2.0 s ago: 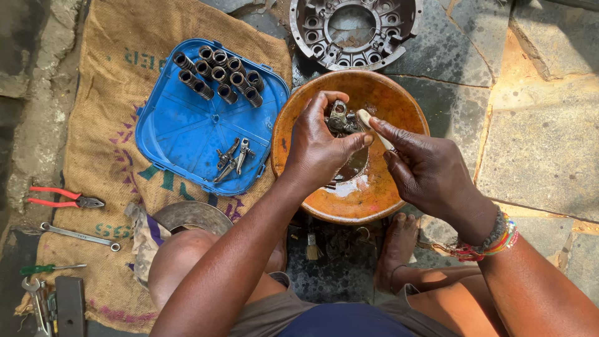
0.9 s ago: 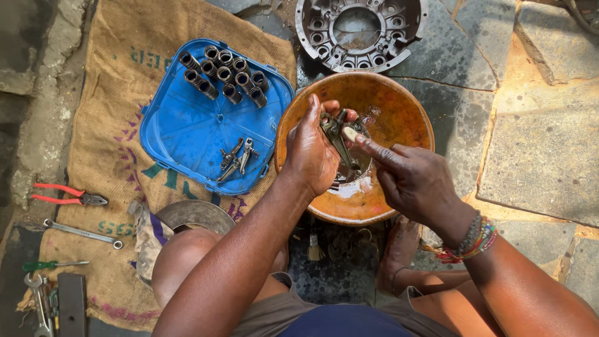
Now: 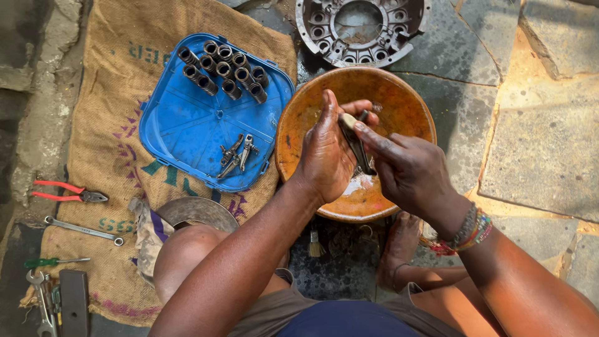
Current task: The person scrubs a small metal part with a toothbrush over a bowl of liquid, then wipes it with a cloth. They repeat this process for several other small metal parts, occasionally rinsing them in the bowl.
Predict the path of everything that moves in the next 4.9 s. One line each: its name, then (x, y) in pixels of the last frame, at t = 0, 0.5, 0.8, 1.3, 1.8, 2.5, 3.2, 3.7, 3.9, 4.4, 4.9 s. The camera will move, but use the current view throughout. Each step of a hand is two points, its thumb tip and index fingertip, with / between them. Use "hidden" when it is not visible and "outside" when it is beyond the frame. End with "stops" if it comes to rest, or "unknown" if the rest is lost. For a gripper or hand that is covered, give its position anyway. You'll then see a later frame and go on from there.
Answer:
metal clutch release lever: (356, 142) (346, 129) (348, 135) (344, 134) (342, 132) (343, 138) (328, 121) (351, 149) (350, 137) (355, 151) (351, 133)
cream toothbrush: (358, 129) (346, 142) (357, 140) (359, 132) (369, 139) (357, 136) (379, 130) (359, 138) (371, 136) (357, 138) (350, 139)
left hand: (319, 95)/(366, 104) (302, 93)/(352, 102) (299, 91)/(352, 100) (302, 88)/(357, 97) (296, 88)/(351, 99) (300, 91)/(352, 100) (307, 83)/(335, 89) (307, 93)/(356, 104) (308, 90)/(357, 101) (311, 91)/(361, 104) (298, 88)/(352, 96)
right hand: (375, 155)/(352, 129) (368, 163)/(348, 143) (375, 161)/(352, 137) (379, 156)/(358, 131) (386, 163)/(364, 136) (375, 159)/(355, 136) (391, 151)/(375, 120) (374, 161)/(357, 136) (383, 160)/(365, 135) (373, 161)/(357, 140) (367, 163)/(346, 140)

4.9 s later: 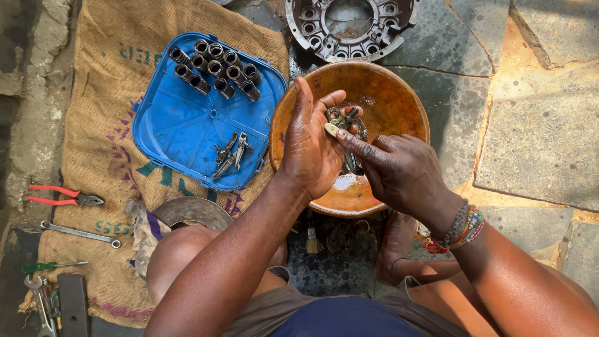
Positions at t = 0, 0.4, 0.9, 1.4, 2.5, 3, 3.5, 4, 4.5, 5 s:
metal clutch release lever: (345, 131) (340, 132) (346, 145) (333, 129) (328, 134) (325, 127) (317, 144) (332, 143) (338, 138) (339, 138)
cream toothbrush: (343, 138) (340, 141) (348, 132) (375, 129) (363, 136) (374, 144) (366, 137) (354, 126) (364, 135) (369, 132)
left hand: (290, 87)/(346, 94) (287, 86)/(342, 93) (300, 94)/(348, 100) (317, 96)/(331, 94) (315, 97)/(347, 84) (335, 120)/(332, 119) (304, 120)/(314, 112) (334, 122)/(347, 104) (335, 124)/(345, 87) (335, 126)/(345, 91)
right hand: (362, 161)/(340, 138) (363, 160)/(339, 139) (366, 155)/(347, 134) (379, 146)/(371, 115) (372, 157)/(359, 123) (378, 157)/(372, 137) (335, 160)/(336, 150) (361, 141)/(346, 111) (380, 152)/(361, 125) (382, 152)/(360, 123)

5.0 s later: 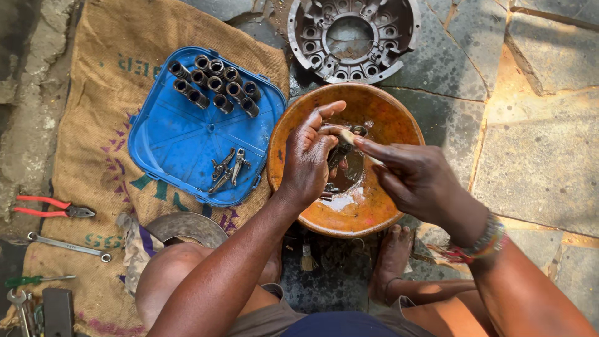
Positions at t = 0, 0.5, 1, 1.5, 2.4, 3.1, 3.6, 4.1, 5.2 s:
metal clutch release lever: (335, 154) (342, 150) (335, 156) (330, 163) (329, 161) (336, 167) (342, 162) (325, 156) (312, 160)
cream toothbrush: (365, 151) (352, 152) (359, 152) (372, 158) (355, 160) (370, 160) (362, 174) (375, 164) hidden
left hand: (331, 143)/(342, 109) (328, 130)/(339, 111) (325, 126)/(332, 121) (333, 123)/(333, 135) (324, 131)/(332, 128) (330, 136)/(351, 130) (339, 128)/(364, 139) (333, 135)/(327, 122) (296, 131)/(305, 129)
right hand: (377, 170)/(356, 142) (370, 179)/(348, 152) (378, 172)/(356, 148) (388, 177)/(366, 147) (372, 181)/(350, 157) (381, 176)/(363, 146) (375, 188)/(353, 162) (387, 177)/(370, 157) (341, 175)/(332, 164)

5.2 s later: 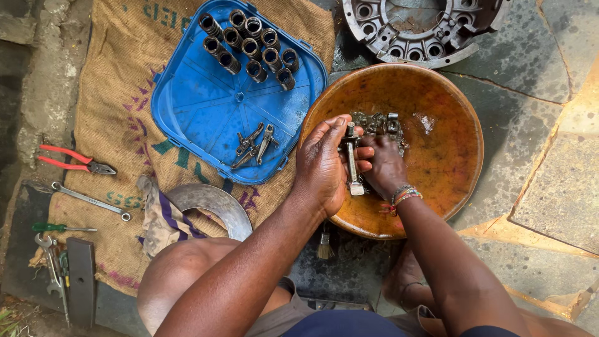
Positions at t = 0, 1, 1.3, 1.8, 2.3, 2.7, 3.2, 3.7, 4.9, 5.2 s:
metal clutch release lever: (352, 157) (430, 154) (426, 159) (419, 152) (417, 143) (418, 135) (426, 132) (436, 135) (420, 127) (426, 127)
small brown wet cloth: hidden (438, 161) (471, 166) (459, 162) (452, 159) (450, 161) (466, 152) (473, 150) (471, 165) (477, 170)
left hand: (340, 121)/(349, 118) (427, 138)/(428, 138) (420, 143)/(423, 129) (419, 146)/(415, 113) (412, 142)/(411, 107) (416, 139)/(414, 104) (417, 143)/(416, 106) (434, 151)/(434, 124) (411, 116)/(413, 113) (414, 117)/(418, 115)
right hand: (372, 164)/(365, 151) (435, 127)/(429, 134) (470, 137)/(465, 139) (437, 157)/(448, 155) (437, 144)/(448, 144) (433, 149)/(439, 145) (440, 146)/(447, 149) (452, 139)/(454, 144) (445, 149)/(457, 157) (450, 148)/(462, 159)

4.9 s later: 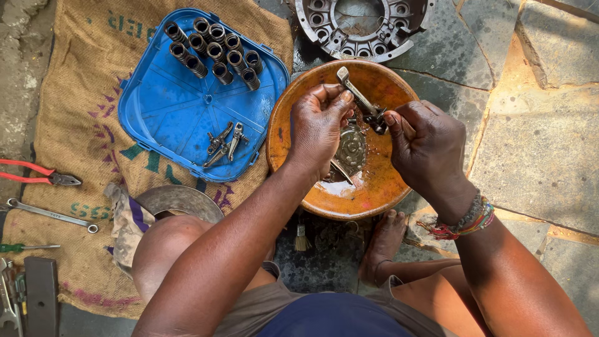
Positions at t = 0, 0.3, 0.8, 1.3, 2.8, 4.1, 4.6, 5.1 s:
metal clutch release lever: (363, 101) (367, 100) (371, 107) (369, 102) (372, 105) (379, 112) stops
left hand: (356, 95)/(358, 92) (358, 94)/(361, 92) (369, 106)/(368, 102) (366, 100)/(360, 103) (371, 123)/(369, 116) (372, 133)/(371, 124) stops
right hand: (382, 113)/(393, 121) (386, 111)/(397, 120) (379, 117)/(392, 125) (385, 111)/(397, 113) (389, 115)/(397, 111) (397, 112)/(396, 105) stops

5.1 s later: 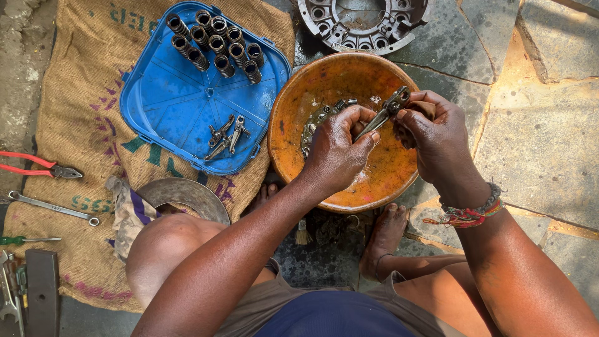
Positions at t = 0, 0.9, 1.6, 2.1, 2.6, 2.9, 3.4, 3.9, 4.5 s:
metal clutch release lever: (384, 113) (375, 112) (377, 112) (377, 112) (371, 109) (371, 110) (368, 112) (353, 109) (358, 110)
small brown wet cloth: (415, 120) (405, 124) (407, 124) (405, 124) (403, 125) (402, 125) (400, 126) (411, 112) (381, 127)
left hand: (377, 135)/(375, 126) (377, 124)/(372, 114) (378, 130)/(374, 114) (376, 127)/(373, 113) (371, 121)/(372, 108) (373, 121)/(374, 107) (375, 123)/(367, 115) (362, 114)/(358, 108) (368, 118)/(366, 108)
right hand: (400, 113)/(402, 104) (387, 123)/(387, 108) (387, 124)/(387, 107) (387, 127)/(386, 108) (383, 128)/(383, 111) (383, 128)/(382, 112) (381, 129)/(378, 113) (397, 116)/(407, 88) (385, 125)/(371, 107)

